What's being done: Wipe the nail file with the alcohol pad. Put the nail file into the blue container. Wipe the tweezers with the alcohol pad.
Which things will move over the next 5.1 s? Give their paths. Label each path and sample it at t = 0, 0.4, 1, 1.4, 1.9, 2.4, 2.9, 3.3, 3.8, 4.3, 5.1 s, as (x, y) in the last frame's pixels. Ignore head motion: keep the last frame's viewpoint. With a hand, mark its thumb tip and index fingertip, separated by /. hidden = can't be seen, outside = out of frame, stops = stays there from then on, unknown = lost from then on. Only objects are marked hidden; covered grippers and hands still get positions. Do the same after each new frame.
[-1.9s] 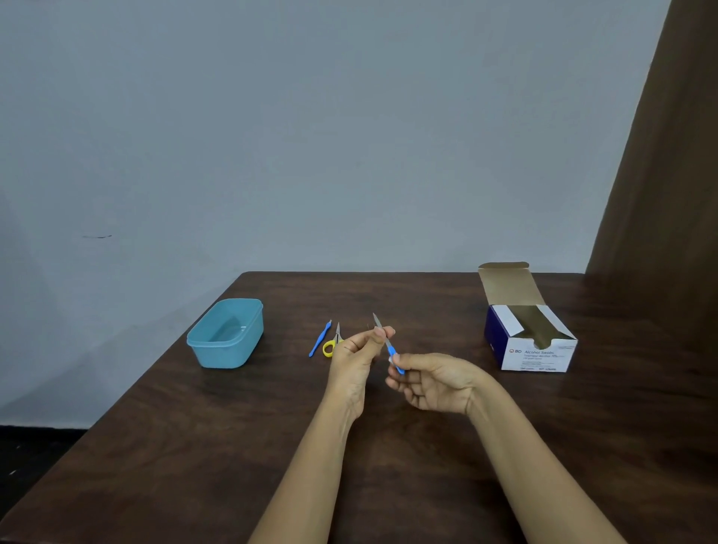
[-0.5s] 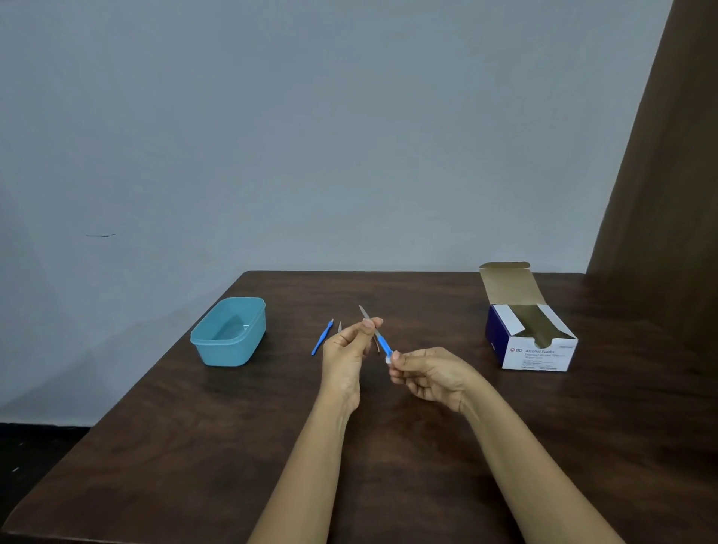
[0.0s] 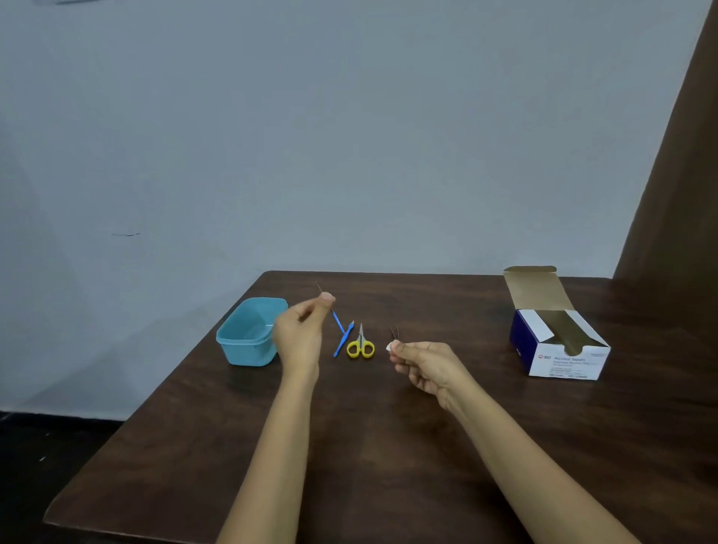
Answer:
white alcohol pad: (390, 348) (356, 344) (353, 352) (360, 347) (402, 345) (433, 348) (444, 342) (446, 335) (448, 329) (456, 333) (448, 330)
metal tweezers: (395, 334) (395, 334) (395, 334) (395, 334) (395, 334) (408, 332) (422, 329) (433, 337) (435, 341) stops
left hand: (327, 293)/(330, 297) (260, 281)/(243, 289) (255, 317)/(250, 313) (260, 296)/(255, 288) (372, 320)/(363, 320) (401, 347)/(386, 338) (413, 340)/(412, 353) (416, 353)/(419, 362) stops
right hand: (388, 341)/(388, 350) (353, 342)/(357, 347) (350, 350)/(354, 357) (356, 347)/(360, 353) (399, 341)/(401, 351) (440, 342)/(436, 348) (450, 347)/(443, 347) (453, 338)/(442, 341) (449, 334)/(442, 336) (455, 337)/(454, 328) (459, 327)/(447, 326)

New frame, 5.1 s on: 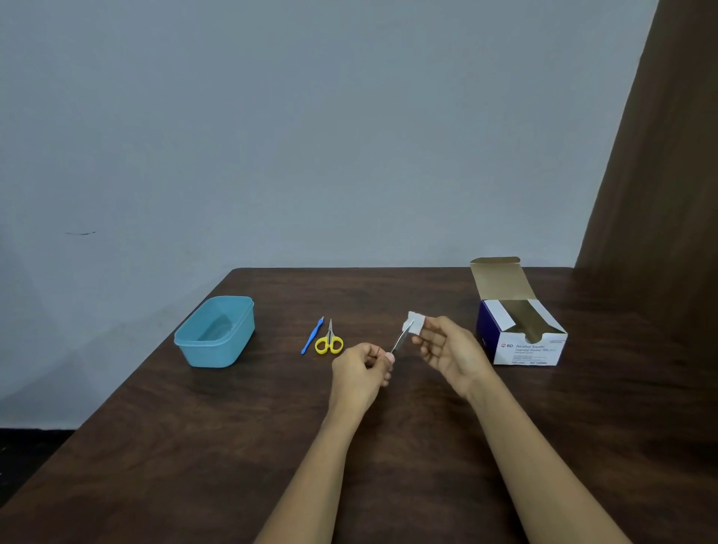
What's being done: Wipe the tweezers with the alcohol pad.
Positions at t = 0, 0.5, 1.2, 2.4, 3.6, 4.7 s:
left hand: (386, 352)/(388, 359) (394, 354)/(393, 360) (399, 355)/(398, 360) (394, 355)/(398, 360) (391, 355)/(394, 360) (398, 358)/(404, 364)
right hand: (425, 320)/(413, 319) (410, 329)/(411, 323) (409, 331)/(410, 324) (405, 333)/(405, 332) (414, 331)/(414, 325) (423, 330)/(417, 328)

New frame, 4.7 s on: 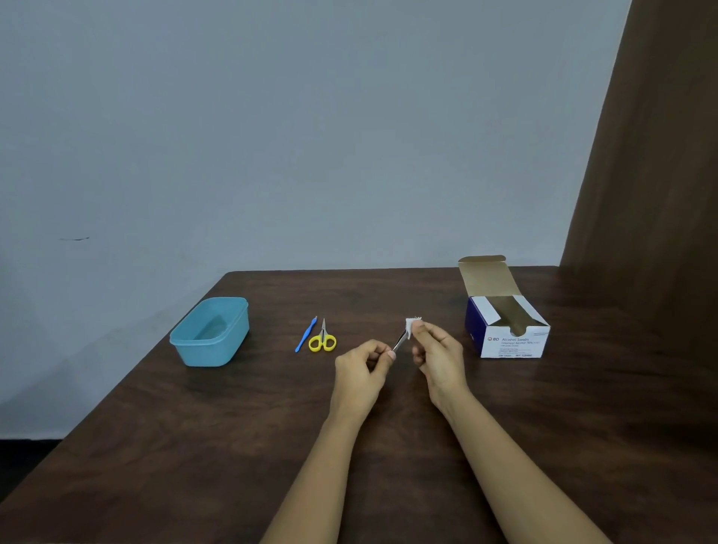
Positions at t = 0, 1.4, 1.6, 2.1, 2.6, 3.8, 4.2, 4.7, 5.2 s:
white alcohol pad: (412, 325) (409, 326) (418, 322) (403, 329) (398, 334) hidden (394, 338) (392, 340) (396, 332)
metal tweezers: (401, 340) (402, 340) (407, 340) (402, 335) (399, 332) (402, 331) (401, 331) (400, 331) (399, 325)
right hand: (413, 326)/(407, 324) (411, 322)/(407, 324) (421, 322)/(414, 321) (403, 327)/(400, 327) (396, 334)/(395, 333) (390, 329)/(402, 337) (393, 334)/(397, 339) (386, 338)/(393, 341) (397, 334)/(391, 331)

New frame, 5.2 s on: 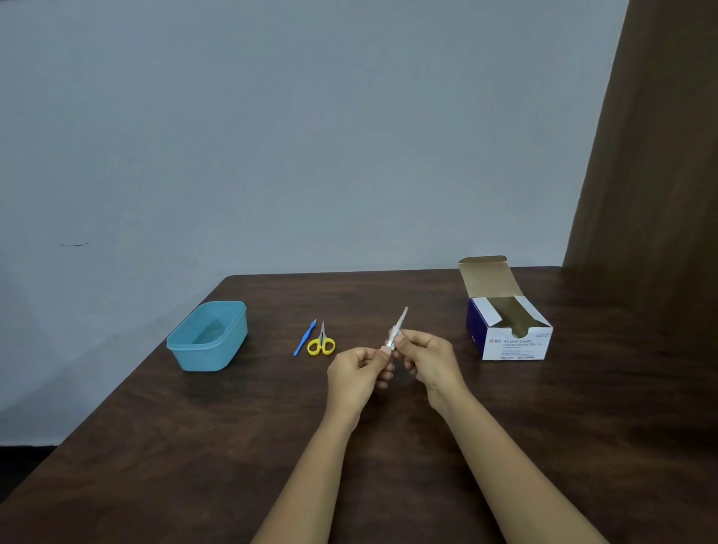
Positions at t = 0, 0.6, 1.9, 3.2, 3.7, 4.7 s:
white alcohol pad: (395, 334) (392, 339) (410, 331) (423, 325) (426, 320) (417, 323)
metal tweezers: (397, 328) (394, 325) (403, 335) (411, 338) (414, 336) (403, 332)
left hand: (386, 348)/(391, 360) (382, 345)/(389, 359) (388, 350)/(397, 365) (394, 349)/(401, 364) (398, 353)/(407, 368) (387, 346)/(393, 357)
right hand: (396, 336)/(390, 333) (389, 341)/(383, 341) (409, 330)/(405, 331) (421, 327)/(418, 327) (428, 319)/(420, 319) (416, 326)/(416, 319)

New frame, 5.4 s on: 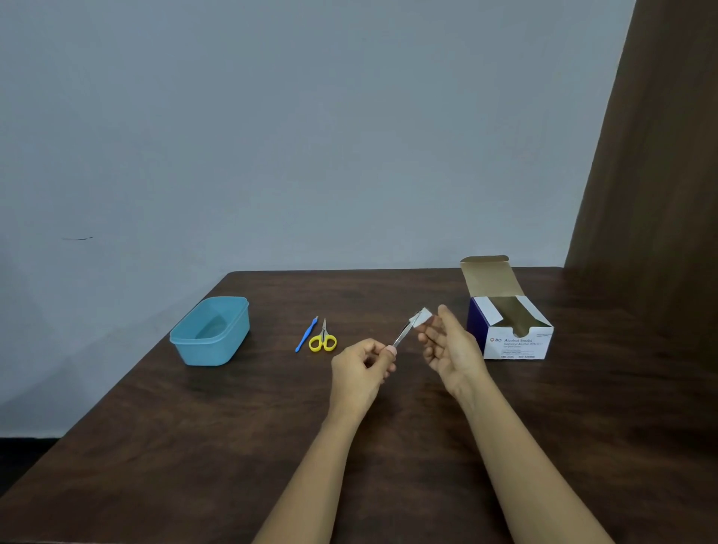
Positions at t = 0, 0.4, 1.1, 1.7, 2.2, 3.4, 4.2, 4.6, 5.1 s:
white alcohol pad: (421, 317) (420, 317) (416, 318) (413, 317) (413, 321) (412, 325) (395, 338) stops
right hand: (434, 308)/(421, 317) (414, 321)/(414, 316) (415, 322)/(416, 317) (420, 314)/(413, 318) (412, 320)/(412, 320) (413, 323)/(412, 326) (397, 339)/(395, 339) (392, 345)/(392, 346) (394, 339)/(395, 347)

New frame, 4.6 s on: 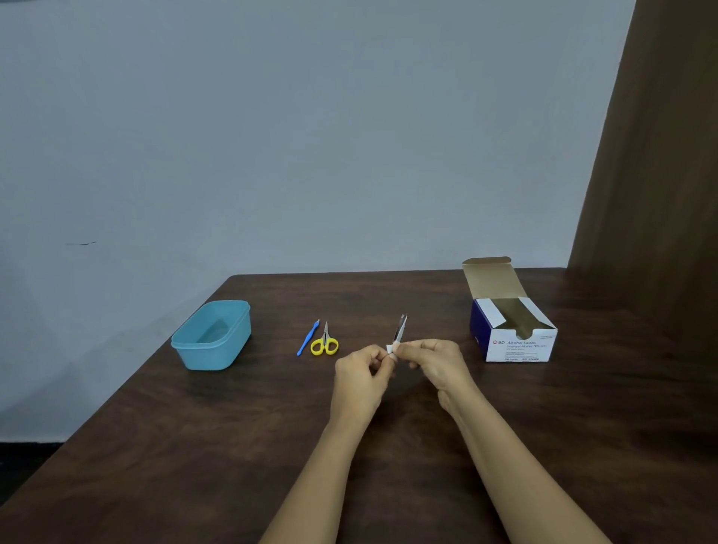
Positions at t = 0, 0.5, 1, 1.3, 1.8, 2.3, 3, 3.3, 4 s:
white alcohol pad: (392, 348) (395, 346) (406, 334) (390, 349) (406, 340) (412, 336) (391, 348) (402, 338) (416, 328)
right hand: (394, 348)/(394, 349) (396, 343)/(397, 350) (411, 331)/(410, 333) (391, 349)/(391, 354) (405, 338)/(404, 342) (411, 333)/(413, 334) (393, 348)/(391, 356) (404, 338)/(401, 343) (418, 326)/(419, 329)

